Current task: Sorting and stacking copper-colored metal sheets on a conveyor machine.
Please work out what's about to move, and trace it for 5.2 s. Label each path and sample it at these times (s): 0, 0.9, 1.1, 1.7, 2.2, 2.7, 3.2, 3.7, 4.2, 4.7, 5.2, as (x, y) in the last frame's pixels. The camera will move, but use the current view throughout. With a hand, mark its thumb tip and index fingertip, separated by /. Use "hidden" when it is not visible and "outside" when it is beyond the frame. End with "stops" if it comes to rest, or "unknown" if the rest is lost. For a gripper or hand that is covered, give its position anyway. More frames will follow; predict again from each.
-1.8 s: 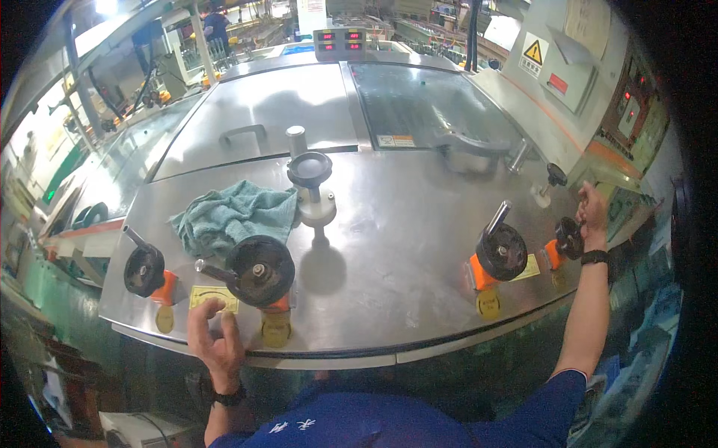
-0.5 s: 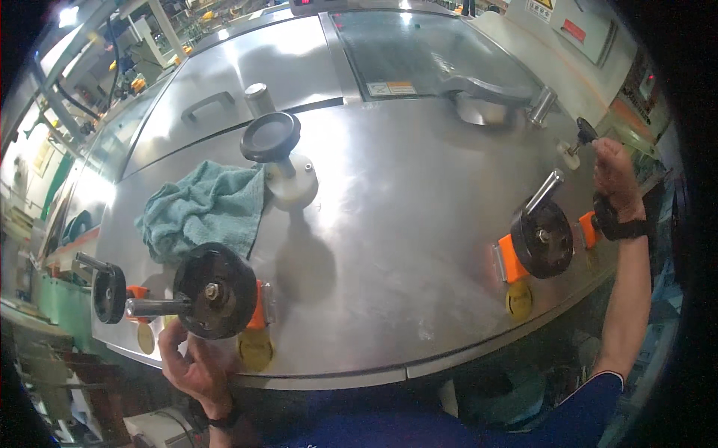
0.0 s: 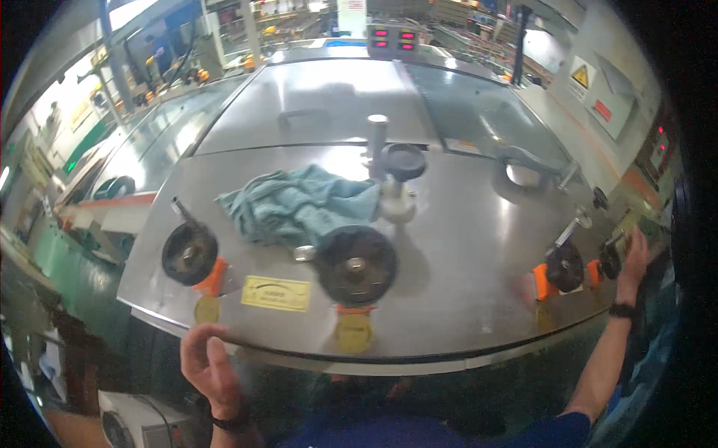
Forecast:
patterned copper sheet: hidden hidden hidden (71, 187) (71, 187) (69, 184) (67, 190) (74, 186) (91, 175) (95, 177) (99, 170)
left hand: (209, 339)/(209, 328) (88, 322)/(90, 317) (73, 313)/(73, 308) (53, 288)/(54, 285) (43, 242)/(44, 240) (70, 195)/(70, 194) (51, 177)/(51, 178) (53, 197)/(54, 195) (77, 187)/(78, 188) (88, 192)/(90, 186) (96, 190)/(97, 185)
right hand: (634, 229)/(630, 223) (470, 333)/(477, 309) (258, 341)/(259, 313) (79, 273)/(88, 259) (58, 242)/(56, 236) (67, 217)/(67, 214) (64, 207)/(66, 206) (62, 196)/(64, 195) (69, 196)/(72, 198) (74, 196)/(77, 197) (74, 195)/(80, 191)

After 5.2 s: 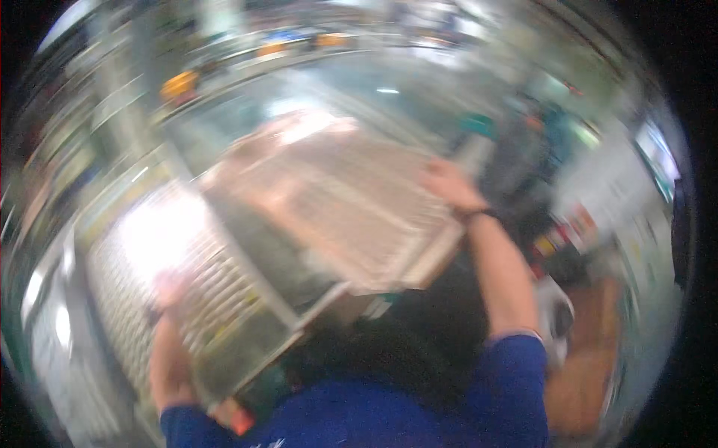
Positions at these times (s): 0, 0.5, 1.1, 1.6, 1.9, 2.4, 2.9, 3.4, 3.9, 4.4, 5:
patterned copper sheet: (163, 233) (192, 236) (192, 236) (192, 236) (192, 236) (192, 236) (192, 236) (192, 236) (192, 236) hidden hidden
patterned copper sheet: (348, 202) (361, 185) (375, 203) (364, 193) (312, 216) (265, 228) (144, 289) (160, 284) (165, 283) (190, 278) (190, 278)
patterned copper sheet: hidden hidden hidden hidden (353, 195) (353, 195) (353, 195) (353, 195) (353, 195) (361, 193) (375, 193)
left hand: (187, 276)/(174, 271) (256, 255)/(261, 221) (364, 284)/(372, 247) (324, 268)/(325, 255) (263, 311)/(262, 294) (215, 292)/(212, 285) (126, 348)/(124, 337) (148, 330)/(139, 327) (179, 310)/(162, 296) (369, 279)/(382, 247) (369, 267)/(388, 252)
right hand: (425, 178)/(425, 166) (420, 174)/(427, 179) (433, 174)/(433, 175) (440, 160)/(438, 163) (435, 171)/(440, 175) (437, 168)/(440, 172) (438, 166)/(442, 172) (441, 168)/(444, 174) (433, 172)/(437, 175) (431, 174)/(433, 175) (440, 171)/(435, 168)

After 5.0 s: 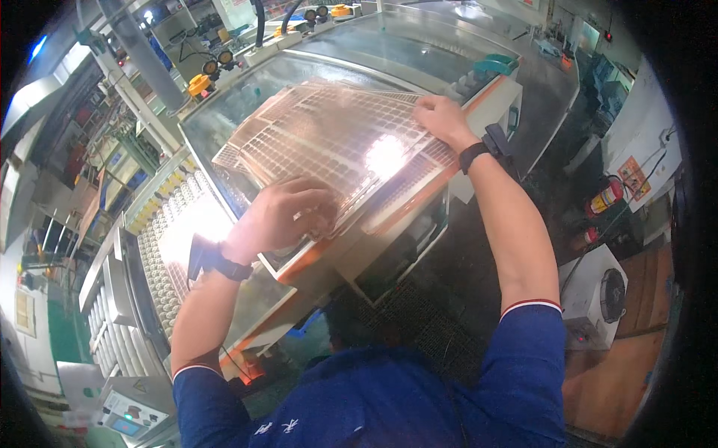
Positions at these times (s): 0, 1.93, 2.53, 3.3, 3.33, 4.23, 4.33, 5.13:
patterned copper sheet: (337, 143) (271, 175) (228, 197) (229, 192) (227, 193) (156, 264) (166, 263) (161, 245)
left hand: (320, 215)/(336, 198) (217, 252)/(227, 242) (222, 253)/(220, 241) (211, 258)/(211, 245) (210, 258)/(210, 245) (152, 315)/(150, 310) (153, 314)/(149, 313) (183, 268)/(169, 270)
right hand: (420, 110)/(418, 108) (419, 112)/(425, 116) (424, 111)/(428, 113) (424, 111)/(426, 111) (424, 111)/(426, 112) (429, 107)/(431, 105) (430, 110)/(433, 108) (446, 105)/(449, 100)

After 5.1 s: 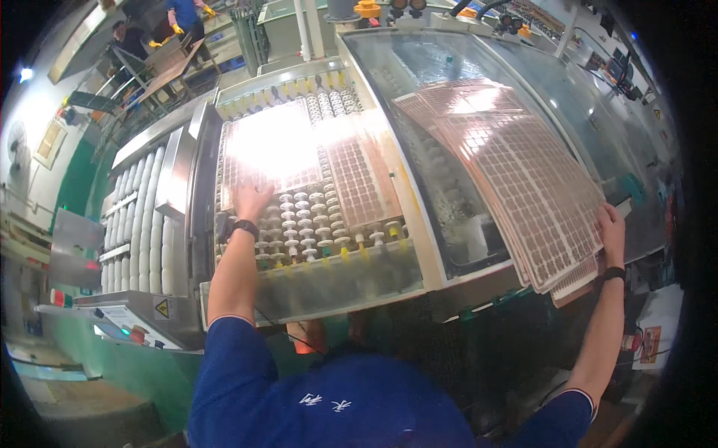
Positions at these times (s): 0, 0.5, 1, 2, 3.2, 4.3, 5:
patterned copper sheet: (269, 151) (342, 143) stops
patterned copper sheet: (530, 190) (530, 190) (530, 190) hidden (523, 195) (490, 188) (513, 193)
left hand: (272, 186)/(251, 179) (443, 260)/(445, 221) (506, 248)/(507, 220) (514, 221)/(517, 203) (435, 260)/(460, 243) (394, 246)/(380, 217) (450, 238)/(453, 221)
right hand: (604, 207)/(604, 202) (628, 292)/(627, 279) unknown

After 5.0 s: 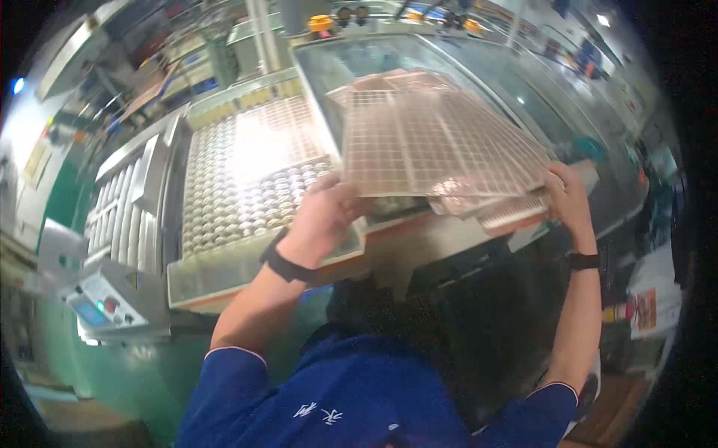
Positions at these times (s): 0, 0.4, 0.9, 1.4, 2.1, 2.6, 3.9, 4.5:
patterned copper sheet: (421, 143) (380, 143) (389, 141) (391, 144) (356, 144) (218, 172) (266, 169) (266, 169)
patterned copper sheet: (510, 157) (510, 157) (510, 157) (510, 157) (510, 157) (510, 157) (510, 157) (466, 143)
left hand: (358, 186)/(361, 173) (314, 186)/(319, 175) (322, 189)/(324, 177) (289, 190)/(290, 180) (271, 181)/(274, 168) (173, 225)/(176, 211) (292, 196)/(282, 175) (446, 215)/(445, 186)
right hand: (549, 177)/(549, 167) (538, 162)/(541, 157) (541, 167)/(546, 161) (539, 169)/(540, 165) (536, 170)/(537, 168) (538, 163)/(546, 158) (536, 164)/(541, 159) (532, 164)/(539, 157)

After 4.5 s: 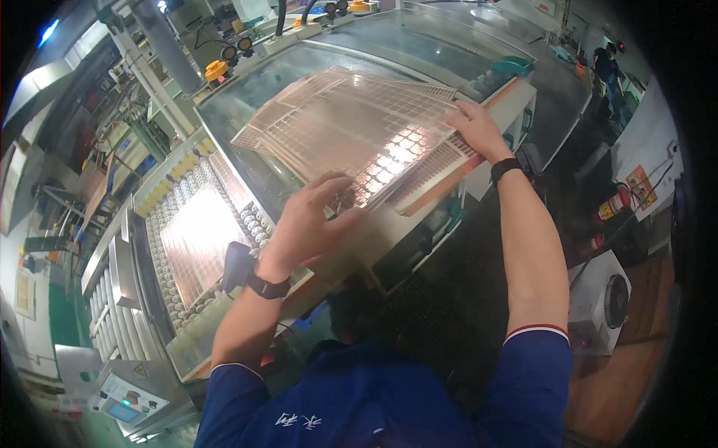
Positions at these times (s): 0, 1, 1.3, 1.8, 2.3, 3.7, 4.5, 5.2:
patterned copper sheet: (359, 132) (372, 124) (344, 136) (316, 147) (287, 150) (260, 166) (238, 177) (226, 193)
left hand: (361, 212)/(351, 184) (279, 209)/(287, 181) (269, 237)/(272, 216) (259, 220)/(263, 211) (236, 214)/(236, 205) (221, 230)/(228, 218) (198, 246)/(200, 231) (212, 260)/(209, 244)
right hand: (450, 115)/(459, 104) (458, 103)/(456, 102) (456, 112)/(459, 104) (462, 111)/(463, 106) (464, 111)/(465, 107) (368, 199)/(378, 192) (403, 177)/(399, 173) (453, 96)/(467, 100)

